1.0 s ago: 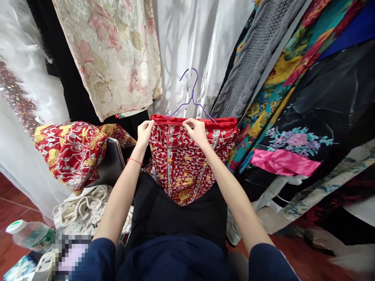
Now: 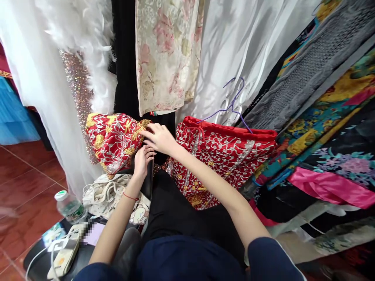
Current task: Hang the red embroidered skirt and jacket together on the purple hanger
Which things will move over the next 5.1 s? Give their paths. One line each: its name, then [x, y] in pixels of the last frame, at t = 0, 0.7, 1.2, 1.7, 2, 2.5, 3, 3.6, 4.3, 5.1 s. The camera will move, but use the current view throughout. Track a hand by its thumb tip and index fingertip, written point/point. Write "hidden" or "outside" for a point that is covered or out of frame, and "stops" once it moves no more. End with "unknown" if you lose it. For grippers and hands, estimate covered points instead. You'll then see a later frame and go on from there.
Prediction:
red and gold embroidered jacket: [116, 140] [112, 144] [139, 141] [155, 159] [162, 196] [156, 183] [172, 151] [187, 161] [201, 162] [201, 161]
left hand: [146, 146]/[148, 148] [133, 147]/[142, 146] [139, 149]/[140, 147] unknown
right hand: [146, 142]/[141, 135] [133, 129]/[135, 129] [160, 125]/[160, 118] [159, 134]/[172, 118] [168, 140]/[170, 130] [161, 132]/[160, 133] [194, 105]/[192, 105] [211, 113]/[208, 110] [235, 126]/[231, 126] [234, 119]/[236, 124]

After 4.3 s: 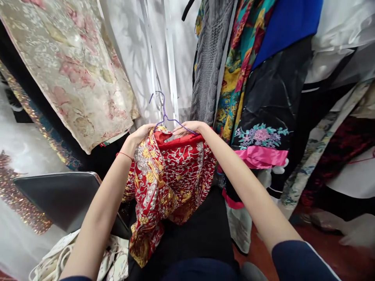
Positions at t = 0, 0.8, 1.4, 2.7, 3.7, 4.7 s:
red and gold embroidered jacket: [150, 186] [151, 184] [149, 174] [147, 181] [138, 177] [131, 171]
left hand: [158, 123]/[162, 125] [158, 142]/[153, 129] [177, 179]/[176, 173] [123, 139]/[120, 140] [131, 153]/[128, 147] unknown
right hand: [173, 138]/[173, 137] [172, 131]/[176, 134] [171, 131]/[178, 133] [174, 131]/[178, 137] [186, 140]/[184, 142] [183, 138]/[186, 142]

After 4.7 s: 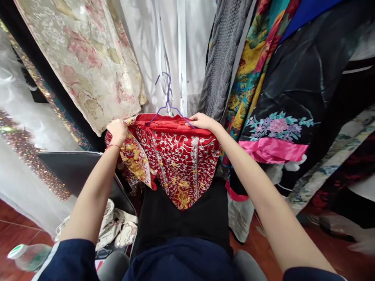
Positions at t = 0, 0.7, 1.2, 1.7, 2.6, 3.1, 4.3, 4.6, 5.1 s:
red and gold embroidered jacket: [135, 153] [137, 154] [138, 149] [134, 149] [139, 153] [139, 152] [165, 115] [173, 117] [170, 142]
right hand: [188, 124]/[191, 128] [189, 124]/[190, 129] [193, 112]/[196, 122] [193, 114]/[198, 121] [191, 117]/[193, 120] [190, 116]/[191, 122] [205, 99]/[200, 103] [217, 109]/[214, 110] [218, 139]/[219, 140]

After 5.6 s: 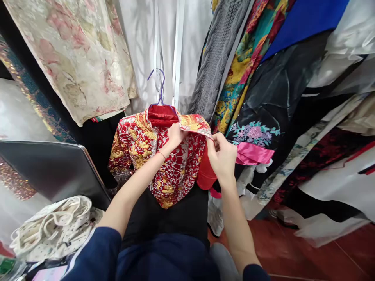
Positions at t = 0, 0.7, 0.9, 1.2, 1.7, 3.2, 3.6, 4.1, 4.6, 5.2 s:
red and gold embroidered jacket: [158, 140] [166, 152] [165, 154] [172, 145] [165, 152] [163, 152] [164, 152] [160, 148] [162, 147] [167, 143]
left hand: [187, 131]/[186, 132] [173, 155]/[174, 156] [171, 154]/[172, 153] [163, 137]/[167, 135] [157, 148]/[156, 151] [139, 126]/[135, 130] [138, 126]/[136, 131] [134, 114]/[132, 120] [156, 160]/[151, 163] [165, 175]/[165, 176]
right hand: [209, 140]/[211, 148] [201, 126]/[198, 126] [195, 125]/[194, 135] [200, 110]/[206, 121] [193, 131]/[201, 132] [177, 86]/[177, 99] [166, 123]/[175, 125] [160, 120]/[167, 126] [169, 163]/[168, 164] [167, 183]/[169, 184]

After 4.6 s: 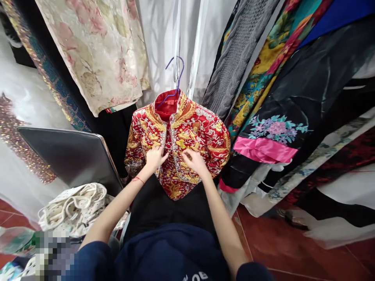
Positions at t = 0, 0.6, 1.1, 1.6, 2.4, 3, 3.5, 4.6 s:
left hand: [168, 153]/[162, 155] [175, 167]/[175, 169] [163, 175]/[163, 176] [165, 179]/[167, 179] [171, 183]/[171, 184] stops
right hand: [181, 156]/[181, 156] [176, 175]/[178, 177] [174, 179]/[174, 179] [171, 181]/[174, 181] [171, 184]/[174, 182] [171, 184]/[174, 182] [171, 183]/[174, 182] [170, 182]/[171, 186]

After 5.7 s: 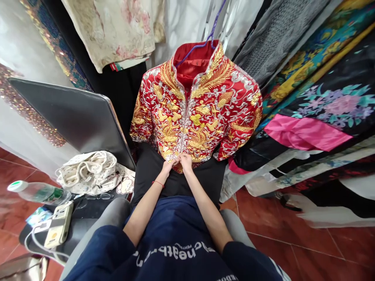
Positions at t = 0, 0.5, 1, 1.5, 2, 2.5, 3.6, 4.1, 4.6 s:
left hand: [179, 160]/[178, 159] [179, 158]/[177, 158] [183, 124]/[182, 124] [185, 119]/[183, 122] [176, 87]/[174, 84] [163, 60]/[164, 63] [163, 67]/[154, 83] [165, 71]/[157, 87] [173, 83]/[165, 77]
right hand: [178, 153]/[179, 156] [185, 116]/[183, 121] [184, 111]/[183, 116] [188, 88]/[188, 95] [187, 77]/[187, 87] [243, 73]/[237, 80] [246, 78]/[249, 82] [199, 81]/[192, 99] [198, 100]/[192, 113]

